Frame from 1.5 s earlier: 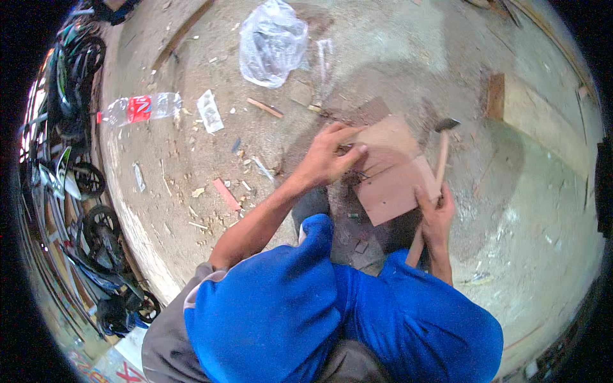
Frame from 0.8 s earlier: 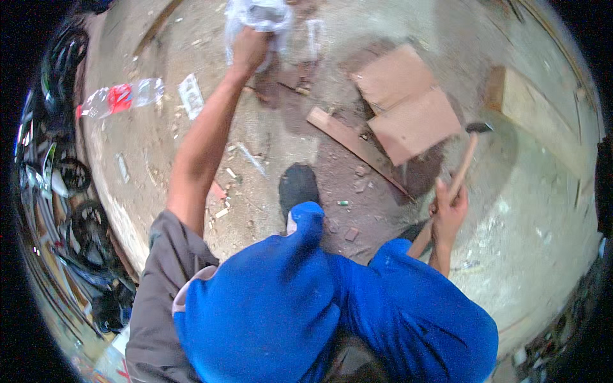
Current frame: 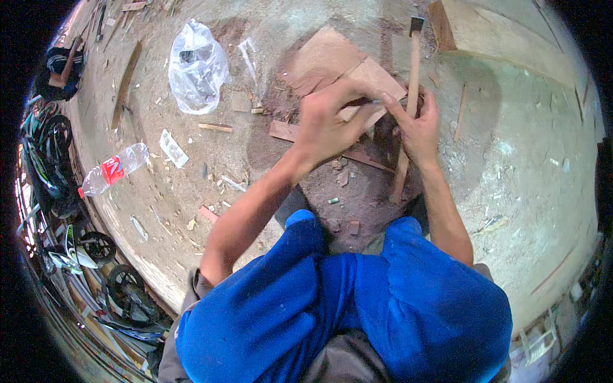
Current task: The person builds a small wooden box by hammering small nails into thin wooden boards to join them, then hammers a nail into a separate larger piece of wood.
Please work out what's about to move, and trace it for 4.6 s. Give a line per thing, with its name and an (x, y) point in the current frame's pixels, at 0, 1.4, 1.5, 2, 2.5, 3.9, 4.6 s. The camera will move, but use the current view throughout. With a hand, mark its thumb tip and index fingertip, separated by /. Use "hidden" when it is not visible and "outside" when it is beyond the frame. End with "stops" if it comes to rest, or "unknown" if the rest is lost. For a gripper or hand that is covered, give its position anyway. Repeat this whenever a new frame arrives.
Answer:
hammer with wooden handle: (413, 91) (448, 140) (442, 142) (442, 142) (443, 138) (437, 138) (431, 142)
small box of thin wooden boards: (343, 73) (329, 74) (326, 75) (328, 75) (327, 76) (331, 74) (327, 77)
small metal nail: (376, 101) (394, 92) (392, 94) (394, 94) (394, 94) (392, 94) (388, 96)
left hand: (370, 100)/(367, 90) (388, 93)/(388, 85) (386, 94)/(388, 85) (387, 96)/(390, 89) (386, 96)/(388, 87) (390, 101)/(385, 88) (387, 105)/(386, 85)
right hand: (388, 96)/(404, 89) (446, 181)/(447, 161) (440, 184)/(442, 163) (442, 183)/(441, 164) (442, 180)/(445, 159) (435, 179)/(439, 160) (430, 180)/(435, 162)

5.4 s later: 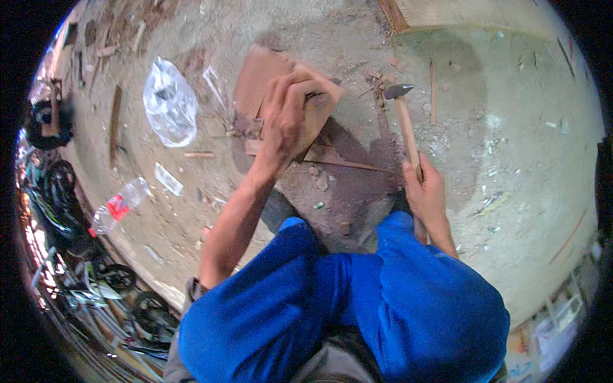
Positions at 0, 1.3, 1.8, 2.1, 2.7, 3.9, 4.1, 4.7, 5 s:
hammer with wooden handle: (410, 142) (395, 132) (394, 133) (395, 133) (394, 131) (402, 131) (421, 125) (406, 123) (421, 116)
small box of thin wooden boards: (283, 101) (294, 96) (290, 88) (292, 88) (289, 87) (287, 85) (286, 87) (282, 90) (287, 85)
left hand: (329, 99)/(324, 89) (292, 85)/(283, 81) (327, 98)/(325, 91) (327, 96)/(328, 89) (326, 98)/(330, 87) (334, 93)/(334, 83) stops
right hand: (410, 160)/(411, 155) (395, 155)/(397, 155) (395, 156)/(398, 154) (397, 155)/(399, 153) (396, 153)/(399, 150) (407, 177)/(410, 150) (409, 177)/(411, 153) (406, 178)/(408, 153) (405, 179)/(408, 151)

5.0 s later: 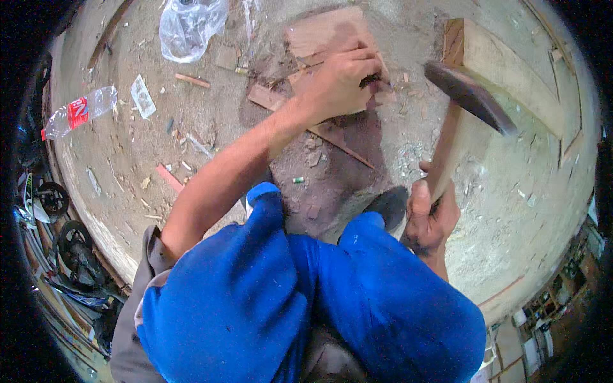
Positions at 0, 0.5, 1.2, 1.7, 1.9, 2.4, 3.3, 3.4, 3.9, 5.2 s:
hammer with wooden handle: (447, 142) (422, 139) (434, 145) (442, 142) (503, 138) (520, 215) (431, 146) (508, 214) (422, 142) (485, 193)
small box of thin wooden boards: (337, 56) (333, 60) (338, 63) (342, 64) (341, 69) (351, 71) (353, 80) (354, 80) (353, 82) (352, 89)
left hand: (373, 88)/(378, 79) (369, 92)/(378, 80) (377, 95)/(384, 74) (376, 106)/(383, 72) (374, 108)/(378, 73) (376, 109)/(386, 74) (378, 113)/(387, 69) (376, 117)/(386, 72) (378, 119)/(389, 72) (373, 117)/(386, 70)
right hand: (414, 187)/(422, 165) (406, 182)/(413, 162) (414, 185)/(419, 172) (433, 179)/(436, 176) (466, 185)/(462, 177) (456, 197)/(452, 190) (423, 181)/(421, 191) (449, 189)/(438, 199) (418, 174)/(419, 183) (421, 177)/(416, 185)

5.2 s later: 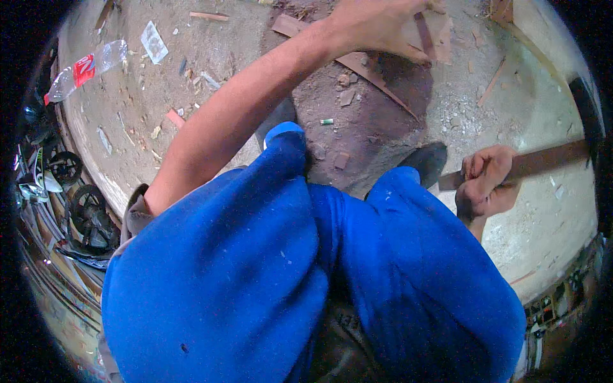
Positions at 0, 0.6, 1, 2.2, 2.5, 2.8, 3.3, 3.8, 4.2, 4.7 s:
hammer with wooden handle: (536, 161) (473, 99) (492, 99) (466, 133) (477, 119) (463, 90) (471, 77) (442, 65) (449, 56) (450, 45)
small box of thin wooden boards: (397, 21) (405, 22) (406, 20) (391, 7) outside outside outside outside outside outside
left hand: (420, 54)/(436, 6) (421, 54)/(439, 4) (424, 51)/outside outside outside (340, 5)/(338, 16) outside outside outside outside
right hand: (471, 129)/(463, 139) (480, 133)/(468, 140) (459, 125)/(457, 145) (451, 152)/(446, 163) (459, 139)/(454, 150) (457, 111)/(453, 127) (447, 85)/(449, 91) (439, 84)/(446, 88) (452, 85)/(454, 94) (448, 70)/(453, 79)

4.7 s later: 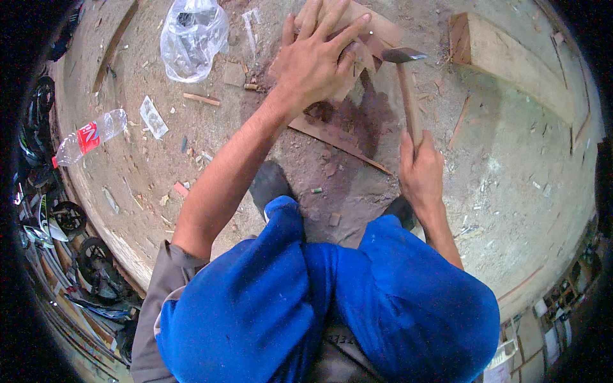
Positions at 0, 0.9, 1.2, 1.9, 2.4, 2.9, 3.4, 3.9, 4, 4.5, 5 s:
hammer with wooden handle: (411, 107) (432, 104) (433, 102) (405, 99) (450, 89) (458, 48) (436, 80) (411, 63) (417, 55) (416, 19) (367, 50)
small box of thin wooden boards: (343, 44) (339, 49) (341, 50) (330, 46) (333, 43) (340, 56) (345, 61) stops
left hand: (355, 45)/(362, 15) (354, 50)/(359, 19) (356, 49)/(363, 20) (354, 51)/(366, 22) (353, 50)/(364, 21) (354, 73)/(376, 53) (360, 88)/(385, 71) (354, 80)/(373, 68) (354, 79)/(372, 68) (323, 46)/(313, 26) (316, 39)/(313, 36)
right hand: (411, 134)/(417, 138) (417, 128)/(417, 134) (413, 129)/(414, 136) (402, 112)/(403, 124) (418, 100)/(412, 121) (437, 69)/(433, 85) (424, 100)/(427, 121) (413, 68)/(419, 96) (410, 67)/(418, 97) (411, 57)/(418, 79) (381, 81)/(393, 82)

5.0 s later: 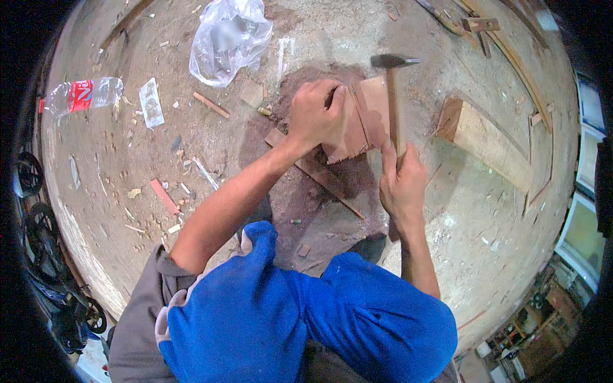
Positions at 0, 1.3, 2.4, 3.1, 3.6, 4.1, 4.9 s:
hammer with wooden handle: (397, 124) (408, 182) stops
left hand: (344, 90)/(341, 86) (337, 84)/(333, 81) (338, 70)/(322, 81) (340, 81)/(330, 85) (341, 82)/(331, 83) (345, 83)/(333, 84) (351, 85)/(333, 84)
right hand: (388, 144)/(395, 146) (404, 149)/(421, 142) (393, 129)/(398, 126) (389, 148)/(391, 148) (386, 151)/(388, 145) (385, 151)/(386, 146) (385, 154)/(386, 151)

